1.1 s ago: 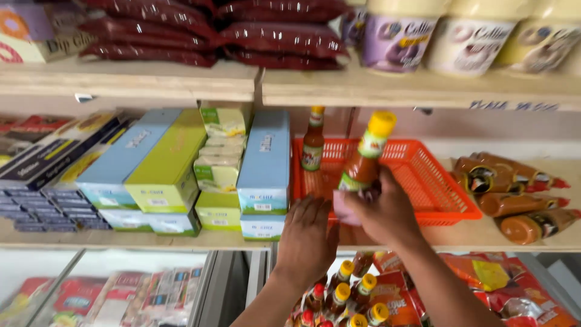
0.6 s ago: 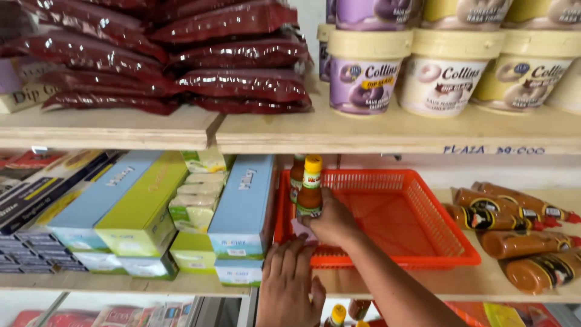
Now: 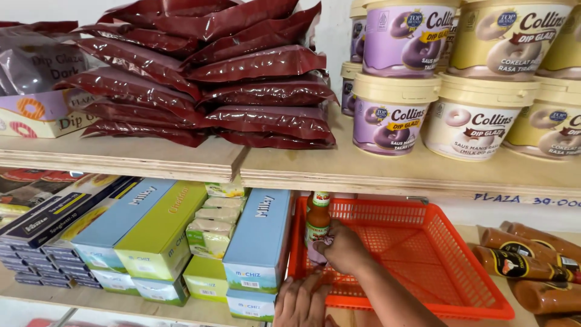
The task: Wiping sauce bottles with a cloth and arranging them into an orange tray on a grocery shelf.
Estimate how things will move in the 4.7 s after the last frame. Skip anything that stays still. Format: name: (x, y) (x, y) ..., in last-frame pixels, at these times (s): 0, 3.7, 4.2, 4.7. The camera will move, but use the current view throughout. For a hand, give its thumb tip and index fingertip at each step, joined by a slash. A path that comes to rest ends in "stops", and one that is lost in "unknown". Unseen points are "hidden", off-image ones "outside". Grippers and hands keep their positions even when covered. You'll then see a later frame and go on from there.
pink cloth: (319, 250) outside outside outside
left hand: (329, 308)/(325, 282) outside outside outside
right hand: (317, 244)/(322, 230) outside outside outside

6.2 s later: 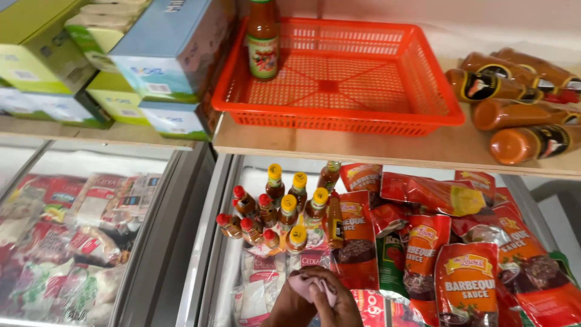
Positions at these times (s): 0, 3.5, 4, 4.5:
pink cloth: (310, 288) hidden hidden (358, 264)
yellow-capped chili sauce bottle: hidden (331, 272) (319, 273) (297, 236)
left hand: (323, 290)/(323, 275) (344, 282)/(332, 251) (338, 289)/(332, 252) (312, 257)/(300, 208)

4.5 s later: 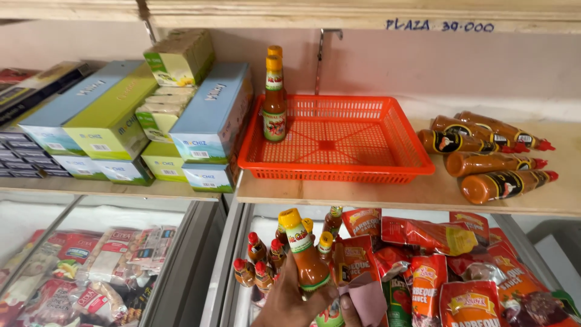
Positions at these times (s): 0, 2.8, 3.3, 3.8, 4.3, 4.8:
pink cloth: (367, 301) (320, 320) (293, 314) (305, 322) (310, 317) (311, 298)
yellow-capped chili sauce bottle: (309, 263) (273, 112) stops
right hand: (343, 309)/(351, 291) outside/(319, 282) (293, 325)/(306, 283) (324, 307)/(317, 298) (320, 308)/(314, 293) (328, 310)/(326, 290)

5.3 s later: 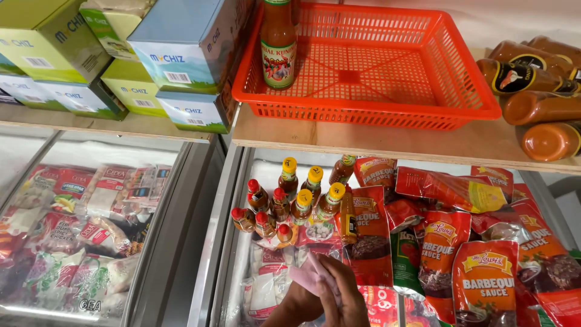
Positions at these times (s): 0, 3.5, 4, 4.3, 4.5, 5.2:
pink cloth: (310, 274) hidden hidden hidden (349, 246) (303, 108)
yellow-capped chili sauce bottle: hidden (368, 264) (355, 266) (357, 249) (320, 220) (272, 39)
left hand: (338, 285)/(334, 287) (357, 289)/(351, 255) (373, 294)/(350, 240) (367, 289)/(330, 222) (341, 265)/(312, 206) (292, 80)/(254, 53)

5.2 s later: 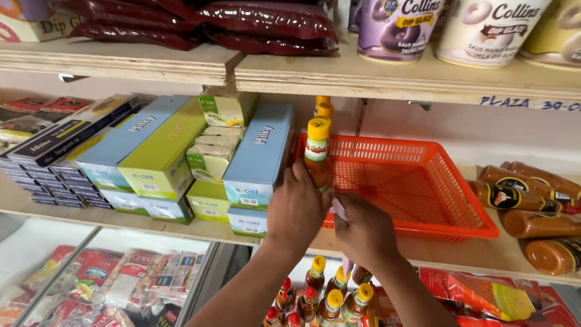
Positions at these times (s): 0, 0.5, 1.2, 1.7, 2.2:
pink cloth: (340, 213) (352, 235) (355, 311) outside outside
yellow-capped sauce bottle with green label: (357, 304) (357, 304) outside outside outside
left hand: (331, 191)/(303, 171) (331, 192)/(293, 167) outside outside outside
right hand: (336, 212)/(330, 194) (353, 221)/(344, 206) outside outside outside

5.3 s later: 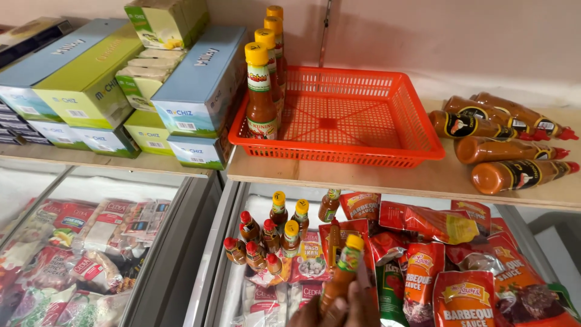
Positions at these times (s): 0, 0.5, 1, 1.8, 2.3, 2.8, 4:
pink cloth: hidden hidden (340, 271) (353, 139) (319, 110) (335, 107) hidden
yellow-capped sauce bottle with green label: hidden (322, 283) (314, 245) (338, 90) (306, 87) (302, 71) (302, 71)

